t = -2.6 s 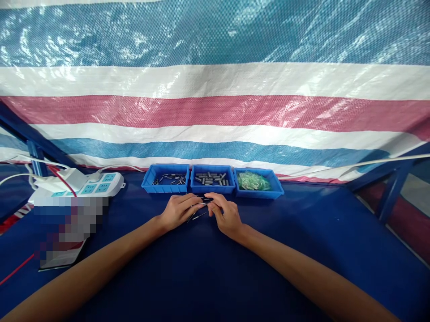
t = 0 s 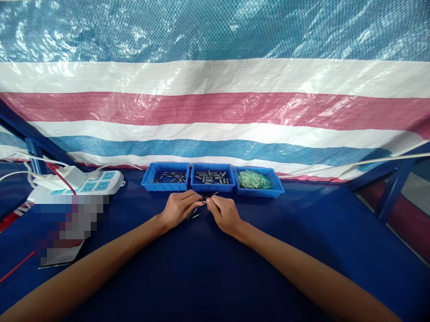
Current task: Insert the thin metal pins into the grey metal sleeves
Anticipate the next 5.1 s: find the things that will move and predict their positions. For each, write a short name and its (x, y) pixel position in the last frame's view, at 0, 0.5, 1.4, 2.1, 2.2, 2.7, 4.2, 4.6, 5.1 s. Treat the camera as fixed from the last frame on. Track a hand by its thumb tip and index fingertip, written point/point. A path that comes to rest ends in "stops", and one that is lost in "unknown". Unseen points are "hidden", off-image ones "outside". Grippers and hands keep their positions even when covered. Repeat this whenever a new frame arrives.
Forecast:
left hand: (201, 204)/(203, 200) (200, 205)/(204, 194) (201, 203)/(203, 199) (199, 202)/(188, 212) (199, 203)/(188, 212) (197, 200)/(191, 208) (199, 202)/(205, 190) (199, 202)/(206, 189) (196, 199)/(202, 184)
right hand: (209, 201)/(210, 212) (205, 208)/(207, 218) (211, 200)/(208, 208) (207, 205)/(203, 205) (206, 205)/(203, 208) (205, 208)/(209, 219) (208, 202)/(209, 214) (208, 202)/(209, 213) (212, 198)/(210, 210)

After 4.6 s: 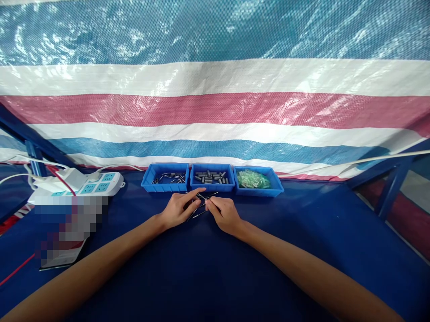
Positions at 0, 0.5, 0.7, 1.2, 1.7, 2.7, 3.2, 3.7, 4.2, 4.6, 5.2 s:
left hand: (198, 202)/(205, 188) (196, 199)/(201, 183) (194, 199)/(202, 184) (194, 199)/(203, 184) (193, 192)/(199, 188) (194, 191)/(199, 190) stops

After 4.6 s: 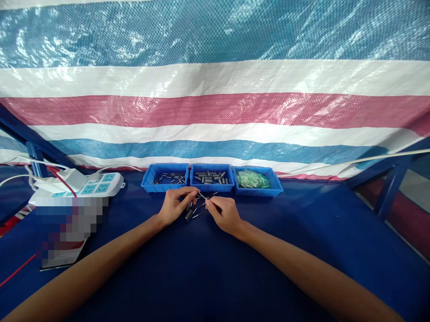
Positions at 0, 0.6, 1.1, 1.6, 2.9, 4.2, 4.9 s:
left hand: (196, 193)/(199, 192) (196, 194)/(199, 193) (196, 193)/(199, 191) (195, 192)/(199, 189) (195, 194)/(198, 193) (196, 200)/(201, 197) (198, 202)/(200, 193)
right hand: (208, 202)/(212, 214) (207, 200)/(208, 210) (208, 200)/(206, 209) (208, 199)/(206, 207) (206, 202)/(205, 211) (204, 202)/(206, 211) (205, 203)/(201, 205)

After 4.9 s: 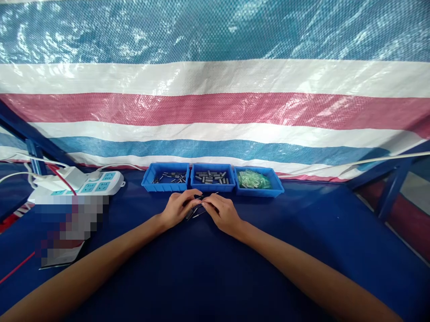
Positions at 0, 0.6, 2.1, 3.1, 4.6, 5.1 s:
left hand: (199, 202)/(201, 193) (199, 203)/(202, 202) (202, 202)/(202, 197) (200, 207)/(202, 204) (189, 196)/(198, 194) (194, 201)/(189, 210)
right hand: (206, 203)/(202, 205) (203, 208)/(205, 215) (212, 197)/(207, 200) (206, 203)/(210, 213) (208, 208)/(208, 209) (208, 208)/(207, 208)

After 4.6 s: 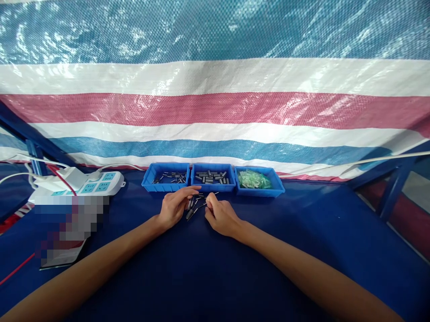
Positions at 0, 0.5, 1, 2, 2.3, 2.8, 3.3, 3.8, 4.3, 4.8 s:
thin metal pin: (202, 194) (200, 200) (200, 204) (199, 203) (198, 196) (201, 198) (201, 196) (201, 198) (200, 200) (200, 203)
left hand: (189, 195)/(198, 194) (194, 201)/(189, 210) (197, 204)/(191, 210) (192, 200)/(193, 204) (190, 194)/(194, 196) (196, 201)/(198, 199) (191, 198)/(200, 195) (189, 194)/(195, 193) (191, 196)/(200, 192) (197, 203)/(201, 195)

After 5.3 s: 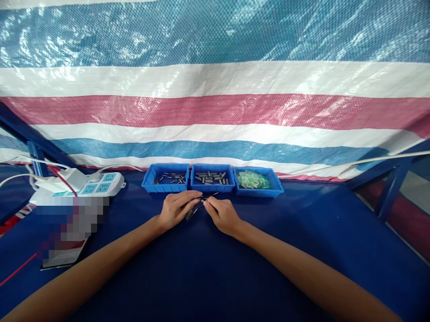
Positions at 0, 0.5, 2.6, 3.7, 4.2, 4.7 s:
left hand: (196, 201)/(202, 196) (191, 198)/(198, 193) (189, 196)/(197, 185) (191, 199)/(193, 199) (176, 174)/(179, 170) (180, 171)/(183, 166)
right hand: (206, 203)/(208, 212) (208, 201)/(210, 211) (247, 201)/(233, 192) (202, 203)/(210, 217) (199, 210)/(195, 212) (195, 216)/(191, 216)

